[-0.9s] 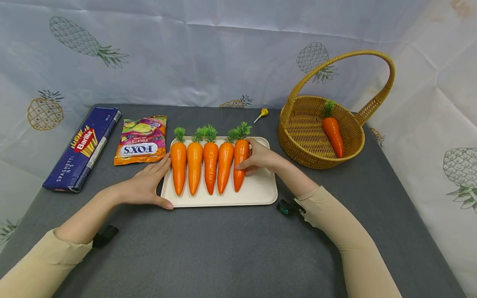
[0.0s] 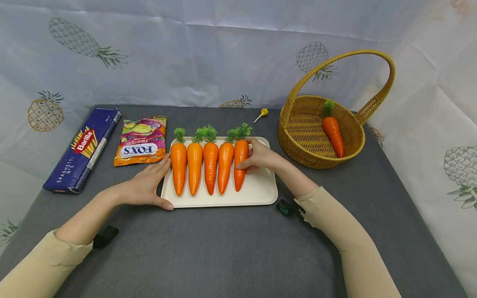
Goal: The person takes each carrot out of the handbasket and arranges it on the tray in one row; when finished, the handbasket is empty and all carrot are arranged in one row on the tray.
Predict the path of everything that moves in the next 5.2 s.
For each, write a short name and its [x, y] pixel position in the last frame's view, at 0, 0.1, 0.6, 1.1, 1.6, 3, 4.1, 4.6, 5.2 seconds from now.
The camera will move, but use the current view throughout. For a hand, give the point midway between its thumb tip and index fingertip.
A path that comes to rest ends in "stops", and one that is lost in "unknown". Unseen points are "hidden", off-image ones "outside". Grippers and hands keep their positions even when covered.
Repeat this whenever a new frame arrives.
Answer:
right hand: [240, 153] [240, 153] [241, 151] [245, 150] [251, 146] [312, 112] [338, 112] [336, 120] [335, 125]

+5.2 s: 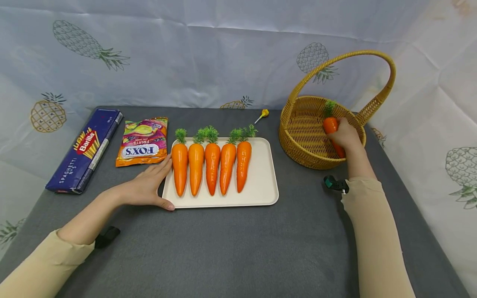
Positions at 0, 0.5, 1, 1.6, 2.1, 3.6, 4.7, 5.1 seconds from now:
orange toy carrot with green leaves: [333, 132] [333, 132] [333, 127] [336, 115] [323, 116] [288, 148] [266, 157] [263, 160]
right hand: [336, 125] [338, 125] [338, 117] [340, 102] [331, 106] [290, 138] [267, 149] [263, 152]

